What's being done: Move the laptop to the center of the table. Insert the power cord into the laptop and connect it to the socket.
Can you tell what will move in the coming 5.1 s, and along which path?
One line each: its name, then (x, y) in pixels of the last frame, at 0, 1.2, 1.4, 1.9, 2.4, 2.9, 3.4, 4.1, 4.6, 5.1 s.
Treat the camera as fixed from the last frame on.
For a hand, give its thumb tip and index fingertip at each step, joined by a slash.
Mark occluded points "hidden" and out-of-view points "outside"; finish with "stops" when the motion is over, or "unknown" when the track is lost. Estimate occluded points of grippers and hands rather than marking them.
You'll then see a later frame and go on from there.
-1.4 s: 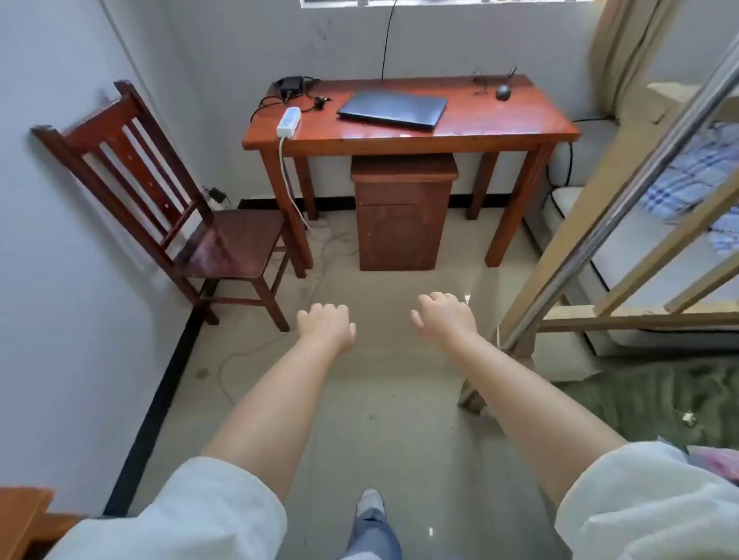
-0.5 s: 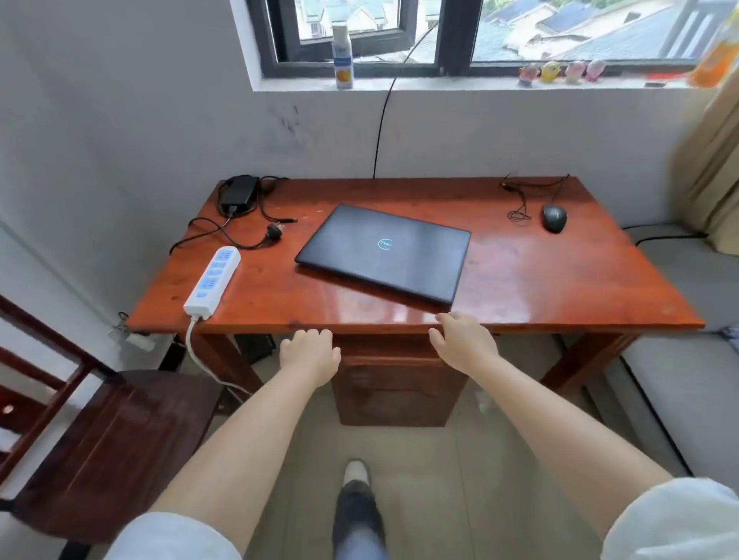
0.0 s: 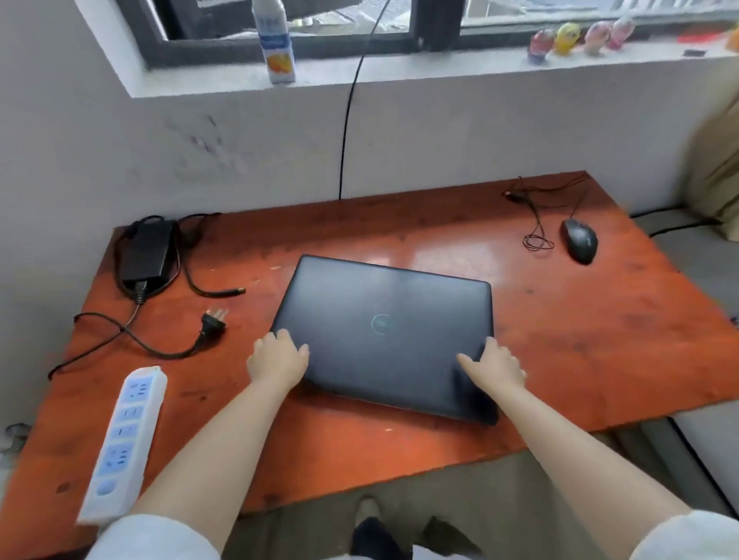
black Dell laptop: (383, 331) (410, 320) stops
charger cable with barrel connector: (226, 292) (226, 292) (226, 292) (226, 292) (226, 292) (242, 300) (273, 288) (277, 289) (286, 292) (286, 292)
left hand: (303, 342)/(281, 338) (348, 351)/(302, 346) (346, 352)/(301, 347) (298, 341)/(273, 335) (210, 327)/(204, 310) (221, 291)/(227, 291) (253, 284)/(260, 286) (261, 292)/(267, 290) (273, 291)/(279, 289) (271, 294)/(278, 292)
right hand: (460, 355)/(486, 347) (474, 302)/(498, 286) (473, 305)/(498, 289) (393, 308)/(395, 290) (314, 307)/(322, 294) (303, 295)/(319, 295) (303, 295)/(319, 294) (308, 300)/(319, 289) (307, 299)/(318, 293) (304, 296)/(317, 295)

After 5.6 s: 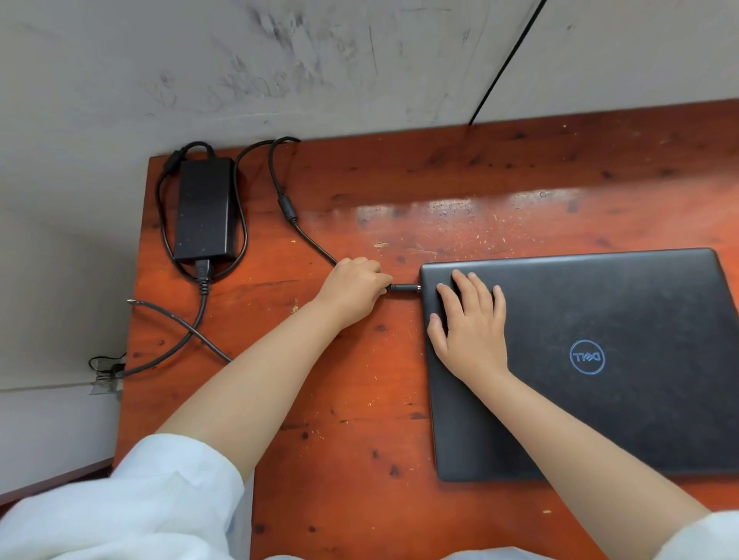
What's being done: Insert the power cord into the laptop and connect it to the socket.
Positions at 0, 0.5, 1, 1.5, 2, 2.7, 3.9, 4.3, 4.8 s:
black power cord with three-pin plug: (308, 336) (308, 336) (308, 336) (302, 341) (210, 416) (202, 425) (216, 431) (220, 439) (223, 439)
left hand: (383, 280)/(388, 275) (385, 278)/(383, 284) (365, 294)/(341, 256) (301, 355)/(285, 345) (197, 426)/(196, 406) (190, 419)/(197, 405) (206, 415)/(199, 418) (214, 419)/(203, 436) (211, 417)/(204, 437)
right hand: (434, 319)/(443, 305) (437, 318)/(445, 304) (442, 328)/(449, 299) (440, 330)/(444, 300) (325, 427)/(327, 391) (309, 436)/(313, 395) (312, 443)/(317, 405) (312, 440)/(317, 401) (307, 439)/(313, 398)

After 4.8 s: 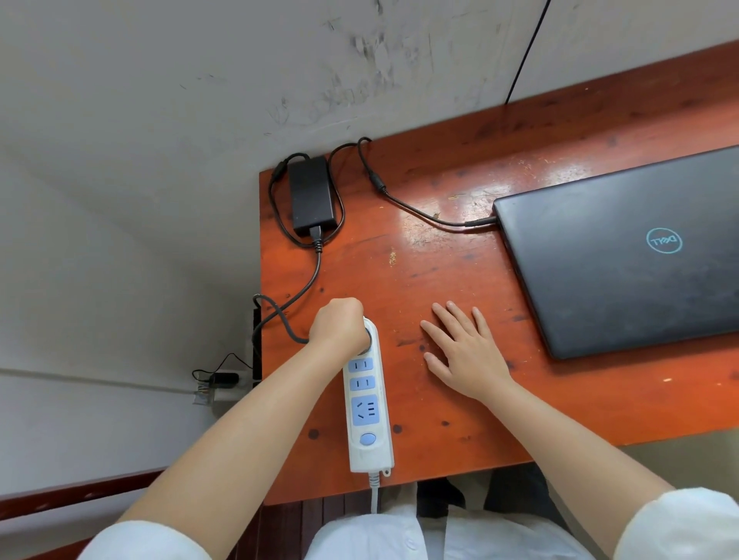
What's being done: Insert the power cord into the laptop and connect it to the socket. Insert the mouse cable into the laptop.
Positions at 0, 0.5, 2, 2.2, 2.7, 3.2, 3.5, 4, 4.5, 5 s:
left hand: (347, 331)/(351, 334) (435, 282)/(430, 274) outside outside/(718, 161) outside/(712, 199) outside/(717, 193) outside/(715, 197) stops
right hand: (425, 352)/(422, 320) (552, 303)/(541, 279) outside outside outside outside outside outside outside outside

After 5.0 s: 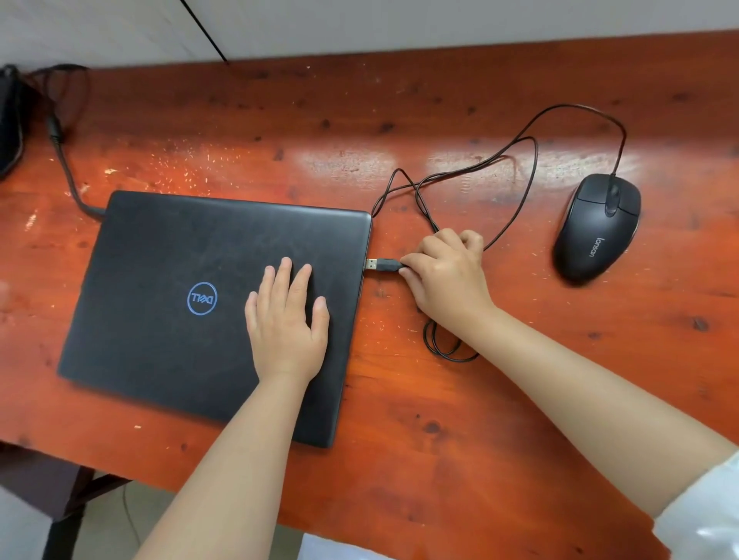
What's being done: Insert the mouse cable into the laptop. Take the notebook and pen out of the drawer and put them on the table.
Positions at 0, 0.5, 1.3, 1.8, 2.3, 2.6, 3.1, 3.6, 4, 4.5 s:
black wired mouse: (597, 229) (597, 229) (597, 229) (599, 212) (533, 367) (439, 450) (442, 459) (449, 465) stops
wooden cabinet drawer: hidden hidden hidden hidden hidden hidden hidden hidden (196, 489) (270, 429)
left hand: (313, 296)/(301, 266) (313, 297)/(302, 265) (311, 296)/(288, 261) (312, 297)/(284, 263) (316, 295)/(287, 260) (319, 301)/(290, 260) (236, 460)/(237, 409) (91, 549)/(94, 499) (95, 537)/(96, 498) (205, 419)/(176, 395)
right hand: (411, 278)/(414, 272) (408, 279)/(409, 277) (399, 276)/(403, 280) (543, 231)/(586, 190) (496, 377)/(520, 336) (412, 459)/(432, 422) (411, 463)/(448, 421) outside/(253, 550) outside/(262, 557) (324, 442)/(360, 439)

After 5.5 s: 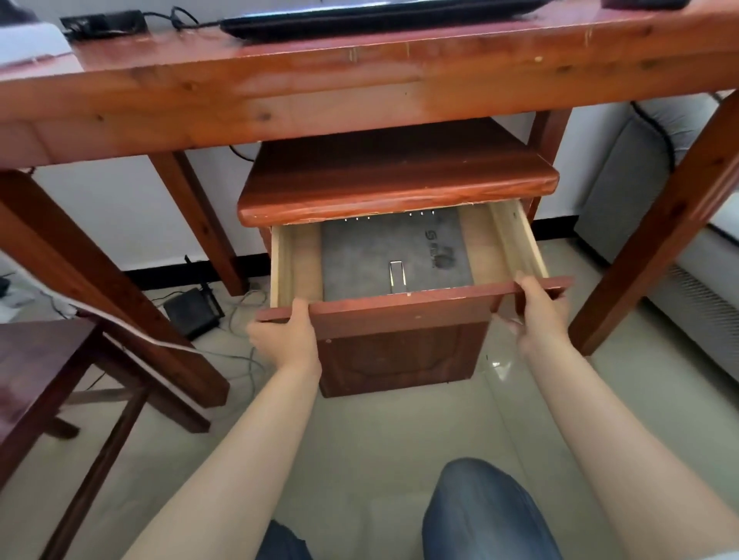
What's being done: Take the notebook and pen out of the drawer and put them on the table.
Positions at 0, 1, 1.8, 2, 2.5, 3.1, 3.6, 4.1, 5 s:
wooden cabinet drawer: (410, 312) (407, 331) (407, 331) (407, 331) (407, 331) (407, 331) (419, 341) (416, 277) (391, 238)
gray notebook with clasp: (395, 254) (396, 269) (397, 270) (394, 267) (384, 282) (364, 206) (365, 187) (357, 170) (355, 172)
pen with black grip: hidden hidden (460, 241) (469, 240) (480, 254) (481, 177) (435, 376) (424, 302) (474, 178)
left hand: (299, 296)/(271, 310) (345, 314)/(336, 308) (347, 307)/(341, 308) (358, 301)/(344, 307) (365, 336)/(368, 272) (353, 263)/(355, 217) (378, 229)/(369, 178) (374, 201)/(357, 163) (353, 189)/(344, 165)
right hand: (512, 277)/(531, 283) (479, 309)/(480, 312) (459, 267)/(459, 268) (458, 257)/(460, 264) (451, 263)/(441, 268) (455, 190)/(444, 196) (451, 379)/(444, 339) (444, 319)/(443, 274) (440, 181)/(436, 200)

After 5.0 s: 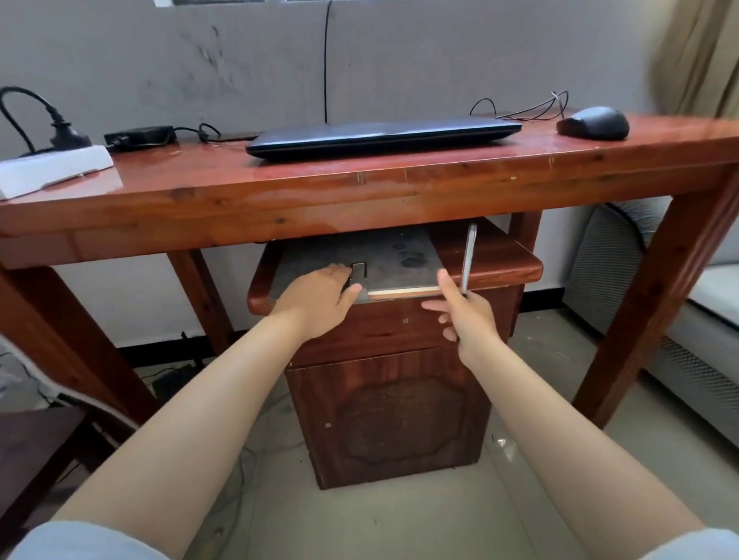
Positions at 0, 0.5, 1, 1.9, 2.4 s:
gray notebook with clasp: (358, 266) (363, 281) (159, 114) (159, 158) (160, 160)
pen with black grip: (466, 271) (496, 242) outside (215, 117) (239, 130)
left hand: (357, 283)/(348, 260) (323, 278)/(314, 280) (73, 93)/(58, 169) (113, 149)/(77, 179) (165, 149)/(152, 145)
right hand: (436, 274)/(432, 290) (449, 275)/(458, 270) (291, 47)/(291, 11) (215, 134)/(211, 128) (237, 133)/(240, 147)

